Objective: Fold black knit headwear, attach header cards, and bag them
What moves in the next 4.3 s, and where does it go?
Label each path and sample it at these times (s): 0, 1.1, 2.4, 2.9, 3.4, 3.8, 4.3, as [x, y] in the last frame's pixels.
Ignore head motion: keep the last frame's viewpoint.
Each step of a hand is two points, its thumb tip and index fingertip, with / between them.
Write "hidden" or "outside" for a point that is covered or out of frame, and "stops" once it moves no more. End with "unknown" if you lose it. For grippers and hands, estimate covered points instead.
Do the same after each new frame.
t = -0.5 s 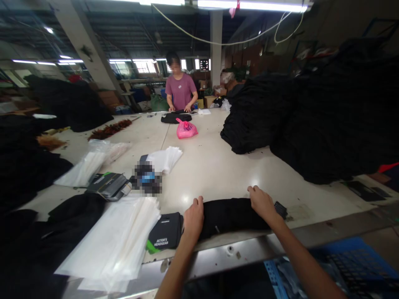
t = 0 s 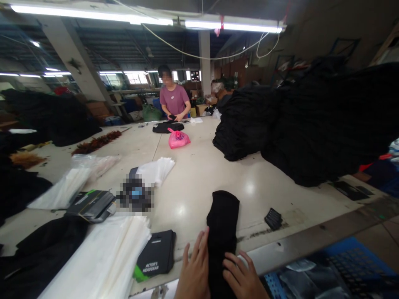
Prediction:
black knit headwear: [223, 237] [225, 262] [223, 244] [223, 244] [222, 250] [224, 253] [219, 243]
black and green header card: [155, 254] [155, 254] [157, 253] [221, 237] [216, 241] [219, 251] [215, 239]
small black label card: [273, 218] [273, 218] [275, 221] [261, 226] hidden hidden hidden
left hand: [197, 267]/[212, 237] [221, 292]/[210, 241] [150, 283]/[162, 270] [215, 264]/[227, 257] [110, 261]/[113, 252] [99, 272]/[104, 273] unknown
right hand: [231, 278]/[224, 275] [246, 267]/[245, 246] [278, 217]/[283, 220] [262, 223]/[262, 223] [221, 238]/[225, 230] [222, 246]/[222, 239] [224, 238]/[221, 233]

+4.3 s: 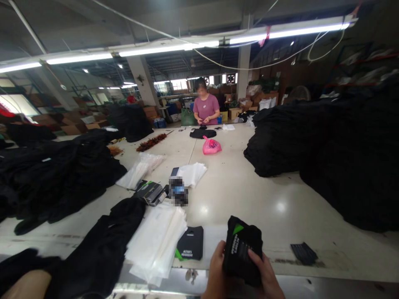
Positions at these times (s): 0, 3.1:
black knit headwear: [244, 252] [263, 236]
right hand: [250, 250]/[247, 244] [265, 231]/[261, 227]

